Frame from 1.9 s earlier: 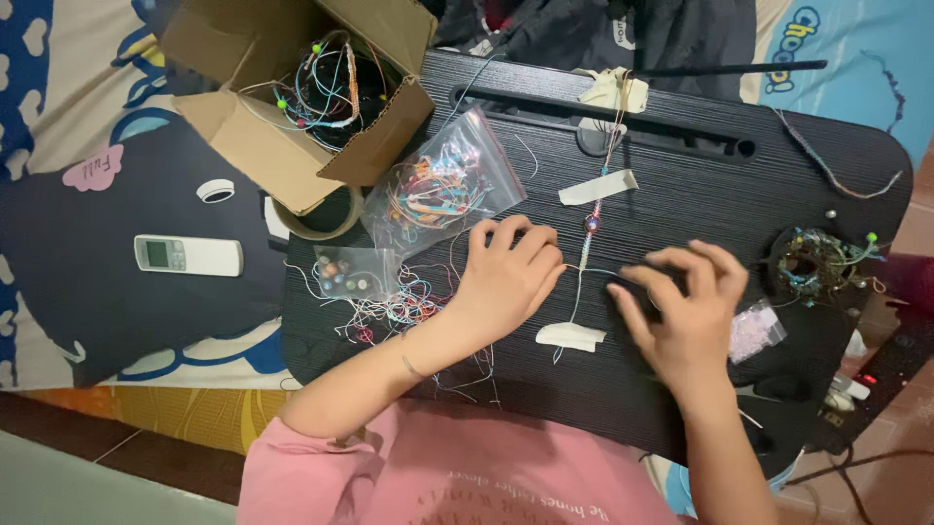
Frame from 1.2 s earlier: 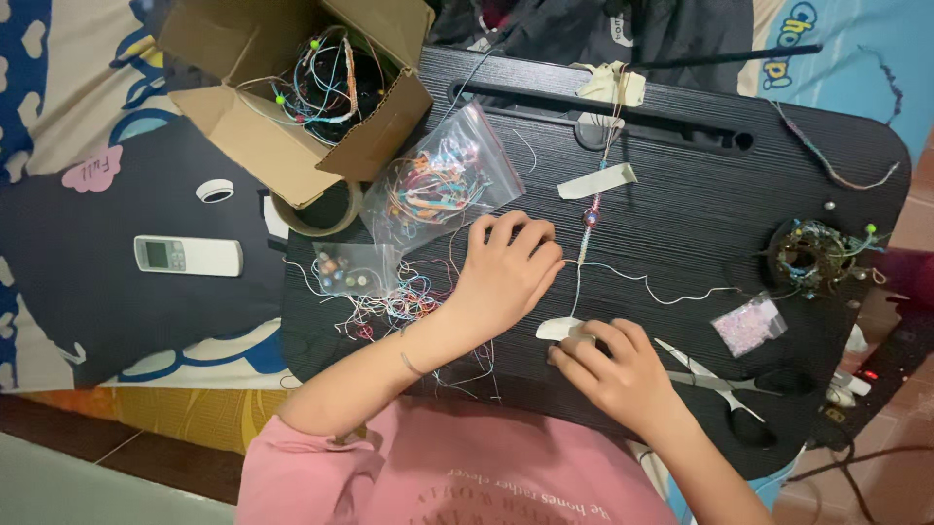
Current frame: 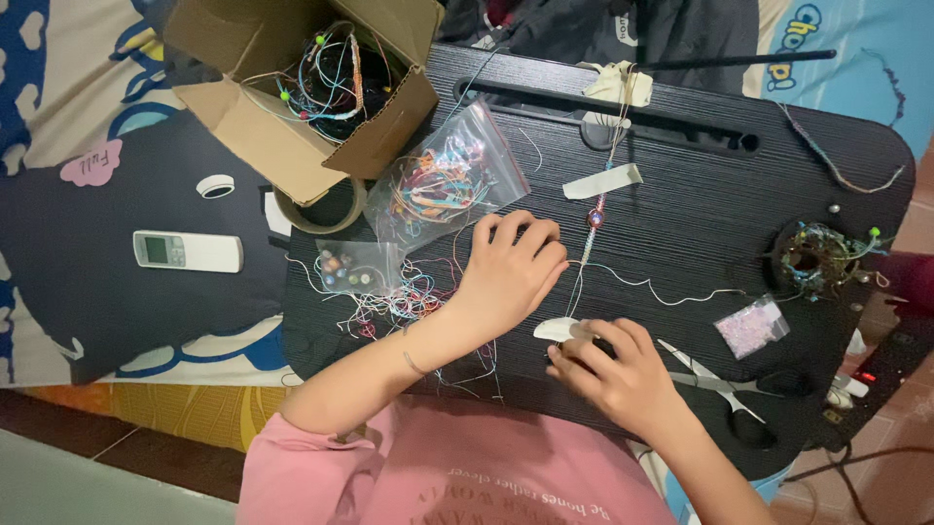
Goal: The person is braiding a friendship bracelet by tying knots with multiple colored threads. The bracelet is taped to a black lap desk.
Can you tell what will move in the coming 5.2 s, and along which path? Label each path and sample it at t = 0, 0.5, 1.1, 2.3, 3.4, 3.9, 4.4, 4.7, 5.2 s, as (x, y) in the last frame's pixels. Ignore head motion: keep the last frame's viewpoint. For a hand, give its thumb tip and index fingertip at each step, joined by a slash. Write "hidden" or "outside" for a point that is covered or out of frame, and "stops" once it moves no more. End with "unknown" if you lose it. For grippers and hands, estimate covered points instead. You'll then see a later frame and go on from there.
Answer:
left hand: (565, 259)/(553, 257) (568, 319)/(554, 257) (549, 319)/(554, 265) (537, 339)/(545, 263) (534, 338)/(550, 247) (531, 340)/(549, 241) (538, 314)/(543, 232) (546, 263)/(549, 256) (548, 268)/(538, 271)
right hand: (553, 365)/(554, 355) (545, 389)/(551, 364) (541, 401)/(551, 364) (556, 440)/(595, 386) (560, 450)/(585, 400) (564, 443)/(591, 390) (588, 400)/(615, 364) (632, 280)/(632, 267) (629, 286)/(636, 275)

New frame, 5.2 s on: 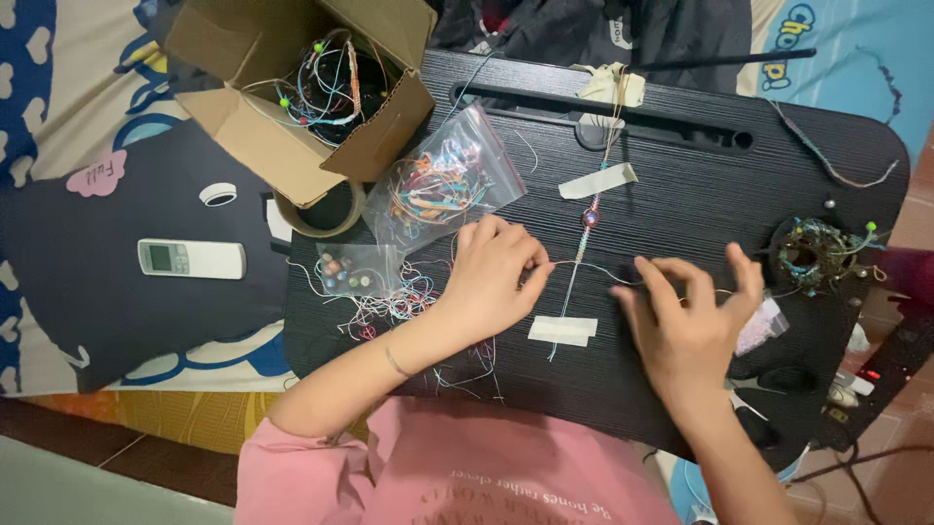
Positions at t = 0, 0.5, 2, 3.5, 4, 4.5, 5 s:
left hand: (548, 267)/(538, 271) (560, 271)/(551, 275) (568, 313)/(568, 282) (586, 284)/(570, 286) (588, 286)/(573, 265) (580, 293)/(572, 286) (573, 294)/(564, 297)
right hand: (629, 283)/(636, 272) (565, 276)/(570, 276) (633, 285)/(633, 281) (637, 297)/(638, 289) (608, 325)/(606, 319) (606, 288)/(600, 282) (606, 289)/(602, 281)

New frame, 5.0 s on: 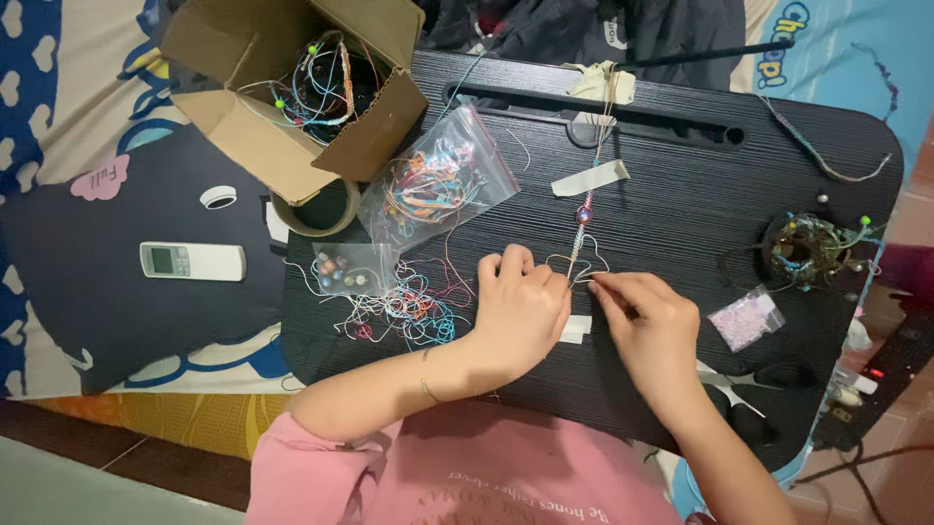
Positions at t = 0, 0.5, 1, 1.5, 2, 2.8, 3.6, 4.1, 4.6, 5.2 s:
left hand: (564, 291)/(556, 294) (558, 292)/(549, 302) (559, 291)/(550, 289) (560, 289)/(546, 289) (556, 310)/(557, 295) (556, 291)/(555, 288) (556, 288)/(553, 285) (525, 270)/(530, 251) (498, 242)/(499, 228) (564, 259)/(560, 257)
right hand: (598, 286)/(593, 277) (594, 287)/(589, 278) (588, 285)/(587, 279) (576, 277)/(575, 260) (565, 275)/(586, 241) (573, 281)/(594, 237) (578, 267)/(581, 250) (658, 247)/(653, 250) (704, 260)/(714, 263) (579, 283)/(584, 274)

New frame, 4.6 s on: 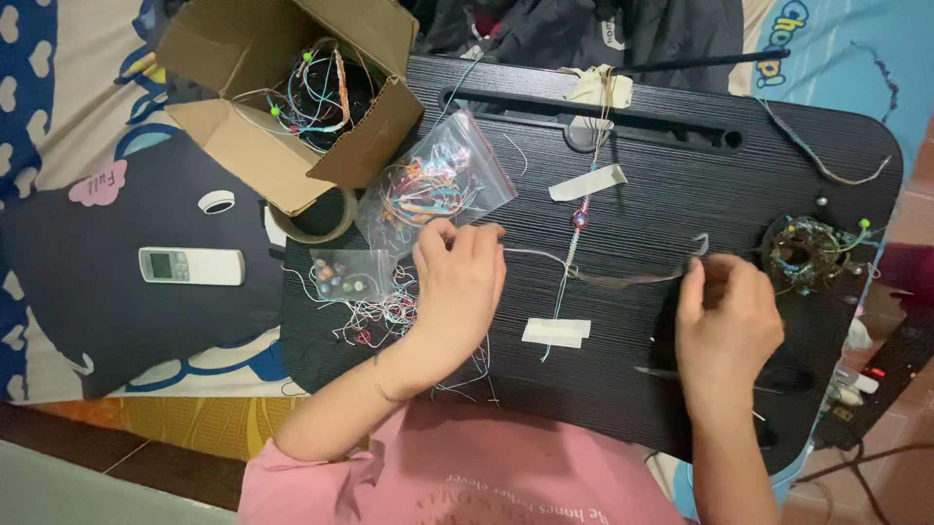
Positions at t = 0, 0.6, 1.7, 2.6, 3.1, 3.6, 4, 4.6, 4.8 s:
left hand: (495, 248)/(497, 233) (562, 264)/(558, 262) (512, 264)/(510, 266) (539, 261)/(551, 262) (541, 279)/(568, 264) (551, 278)/(556, 266) (531, 263)/(553, 256) (552, 277)/(545, 271) (548, 274)/(543, 271)
right hand: (702, 264)/(713, 268) (578, 288)/(582, 279) (615, 271)/(613, 274) (600, 262)/(603, 264) (604, 275)/(577, 260) (603, 287)/(594, 275) (587, 310)/(589, 289) (597, 297)/(603, 300) (597, 300)/(607, 308)

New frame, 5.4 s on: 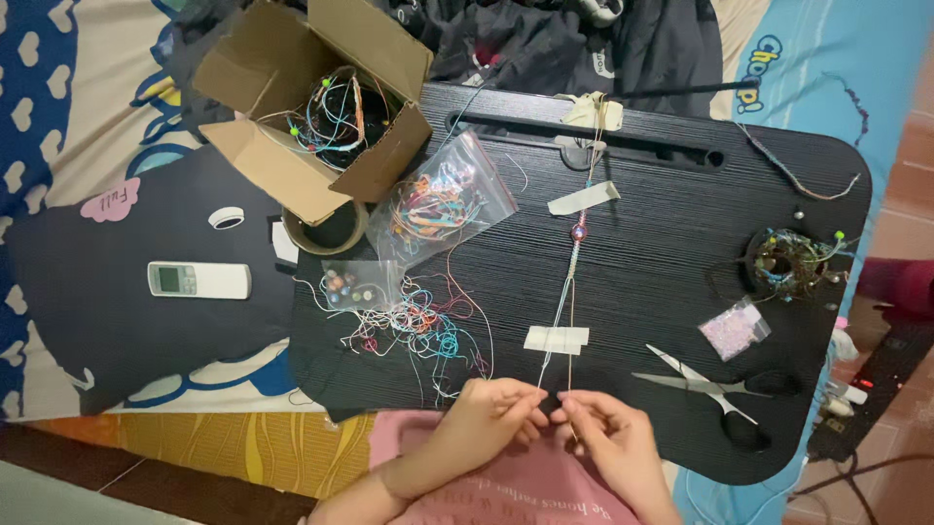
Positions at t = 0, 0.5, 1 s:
left hand: (539, 398)/(547, 403) (527, 439)/(528, 464) (528, 444)/(518, 465)
right hand: (568, 405)/(559, 396) (547, 430)/(537, 431) (547, 439)/(536, 437)

